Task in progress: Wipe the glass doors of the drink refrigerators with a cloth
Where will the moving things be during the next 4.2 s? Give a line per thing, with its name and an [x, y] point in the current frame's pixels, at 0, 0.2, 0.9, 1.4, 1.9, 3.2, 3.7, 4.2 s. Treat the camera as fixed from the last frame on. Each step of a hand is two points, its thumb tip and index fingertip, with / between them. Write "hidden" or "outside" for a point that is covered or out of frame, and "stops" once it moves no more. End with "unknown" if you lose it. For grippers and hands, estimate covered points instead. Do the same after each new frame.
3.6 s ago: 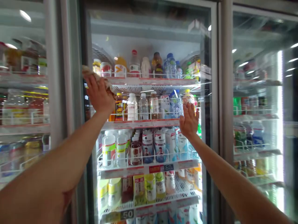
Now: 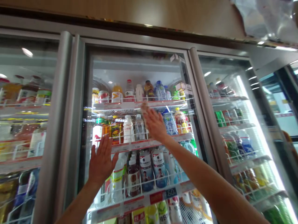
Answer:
small beige cleaning cloth: [145, 110] [178, 104] [137, 145] [151, 147] [178, 139] [151, 155] [178, 149] [184, 154]
left hand: [117, 152]/[112, 139] [117, 152]/[112, 139] [116, 153]/[111, 138] [126, 175]/[119, 162] [125, 176]/[118, 162] [122, 192]/[116, 174] [125, 193]/[115, 176] [127, 198]/[117, 182]
right hand: [151, 122]/[147, 113] [167, 118]/[168, 108] [151, 156]/[144, 146] [160, 159]/[154, 148] [174, 153]/[172, 141] [160, 169]/[153, 159] [178, 165]/[175, 153] [179, 171]/[177, 159]

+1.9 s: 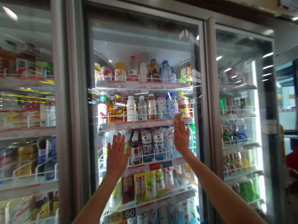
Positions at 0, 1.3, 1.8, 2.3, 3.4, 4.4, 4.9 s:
small beige cleaning cloth: [178, 120] [152, 133] [177, 129] [182, 134] [126, 150] [156, 167] [170, 154]
left hand: [129, 148]/[123, 136] [126, 158]/[121, 144] [129, 159]/[120, 146] [131, 163]/[123, 150] [98, 198]/[103, 179] [140, 178]/[143, 163] [146, 176]/[146, 162]
right hand: [173, 132]/[173, 122] [160, 145]/[154, 136] [176, 142]/[174, 132] [176, 147]/[176, 137] [134, 168]/[126, 159] [161, 173]/[153, 167] [178, 162]/[172, 153]

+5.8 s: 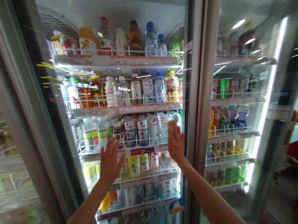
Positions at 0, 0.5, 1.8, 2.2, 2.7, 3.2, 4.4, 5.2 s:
small beige cleaning cloth: [173, 126] [187, 111] [150, 114] [129, 122] [134, 112] [113, 111] [77, 100] [72, 74]
left hand: [123, 151]/[116, 140] [108, 147]/[99, 136] [101, 150]/[91, 138] [96, 151]/[90, 138] [88, 152]/[81, 138] [122, 130]/[117, 118] [95, 119]/[90, 107] [88, 95]/[86, 82]
right hand: [168, 138]/[167, 130] [169, 126]/[172, 116] [147, 129]/[143, 118] [135, 134]/[129, 125] [132, 128]/[129, 117] [118, 130]/[118, 113] [154, 113]/[155, 101] [143, 92]/[142, 78]

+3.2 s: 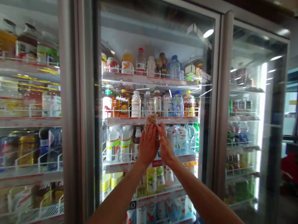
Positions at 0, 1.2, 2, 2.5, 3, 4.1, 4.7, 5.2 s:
small beige cleaning cloth: [151, 121] [125, 110] [125, 89] [106, 68] [103, 60] [207, 141] [167, 115] [124, 112]
left hand: [157, 139]/[156, 127] [134, 128]/[136, 117] [132, 106]/[133, 95] [129, 87]/[124, 79] [127, 77]/[122, 69] [196, 144]/[207, 139] [164, 135]/[171, 128] [131, 135]/[138, 126]
right hand: [160, 138]/[160, 124] [182, 124]/[184, 114] [174, 107]/[176, 96] [175, 107]/[177, 96] [193, 101]/[195, 91] [221, 117]/[223, 105] [191, 128]/[193, 116] [172, 134]/[170, 123]

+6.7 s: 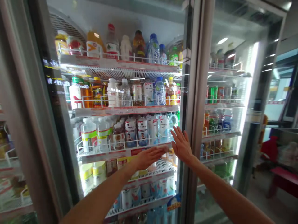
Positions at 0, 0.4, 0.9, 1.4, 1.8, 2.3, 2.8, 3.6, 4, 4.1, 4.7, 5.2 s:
small beige cleaning cloth: [164, 149] [177, 155] [171, 138] [131, 106] [83, 101] [70, 110] [103, 95] [185, 83] [182, 70] [180, 62] [123, 59] [133, 33]
left hand: [154, 155]/[163, 151] [167, 157]/[176, 154] [160, 145]/[170, 142] [129, 128]/[137, 122] [98, 125]/[102, 115] [88, 127]/[89, 116] [93, 120]/[80, 105] [90, 97]/[76, 83] [89, 99]/[75, 83] [88, 99]/[75, 83] [86, 95]/[75, 80] [81, 90]/[70, 77]
right hand: [174, 139]/[171, 129] [184, 137]/[183, 126] [179, 132]/[179, 121] [160, 126]/[159, 114] [142, 124]/[138, 112] [131, 123]/[125, 111] [98, 116]/[94, 103] [165, 93]/[173, 82] [163, 82]/[168, 72] [160, 77]/[166, 67] [136, 74]/[131, 58] [128, 58]/[127, 42]

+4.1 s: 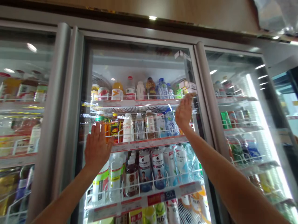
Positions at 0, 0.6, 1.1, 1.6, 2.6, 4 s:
small beige cleaning cloth: [190, 97] [142, 100] [150, 83] [115, 84] [132, 158] [183, 173]
left hand: [112, 137]/[102, 124] [111, 134]/[102, 121] [106, 130]/[98, 119] [83, 147]/[79, 130] [106, 197]/[106, 180] [148, 188]/[145, 173]
right hand: [174, 110]/[177, 101] [153, 110]/[148, 99] [146, 99]/[145, 88] [112, 107]/[107, 95] [139, 184]/[128, 174] [186, 183]/[180, 172]

